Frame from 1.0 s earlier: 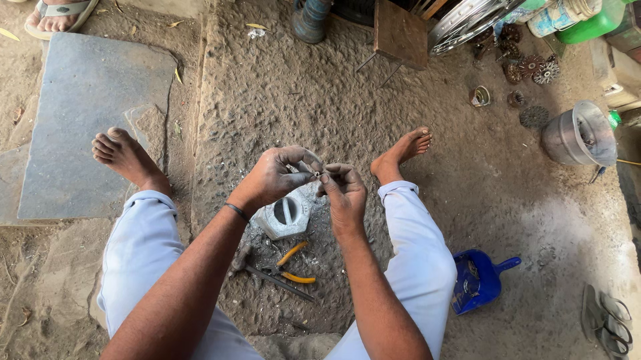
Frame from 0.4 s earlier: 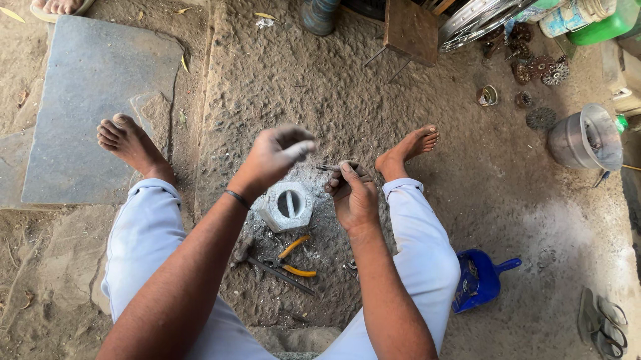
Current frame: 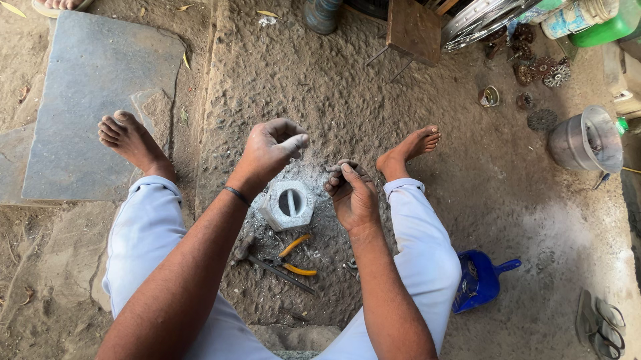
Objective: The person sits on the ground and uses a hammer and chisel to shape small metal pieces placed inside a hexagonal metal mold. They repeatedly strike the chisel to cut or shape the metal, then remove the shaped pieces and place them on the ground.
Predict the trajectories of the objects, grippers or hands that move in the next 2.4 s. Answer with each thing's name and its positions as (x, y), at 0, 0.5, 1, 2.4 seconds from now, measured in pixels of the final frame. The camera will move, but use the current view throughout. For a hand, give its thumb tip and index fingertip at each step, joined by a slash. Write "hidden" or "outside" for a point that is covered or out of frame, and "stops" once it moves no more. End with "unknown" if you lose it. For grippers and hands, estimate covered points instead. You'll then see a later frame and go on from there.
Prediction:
left hand: (305, 138)/(305, 139) (297, 137)/(293, 138) (306, 140)/(300, 139) (289, 163)/(284, 164)
right hand: (346, 166)/(344, 165) (310, 194)/(314, 192) (293, 208)/(297, 203) (309, 188)/(314, 187)

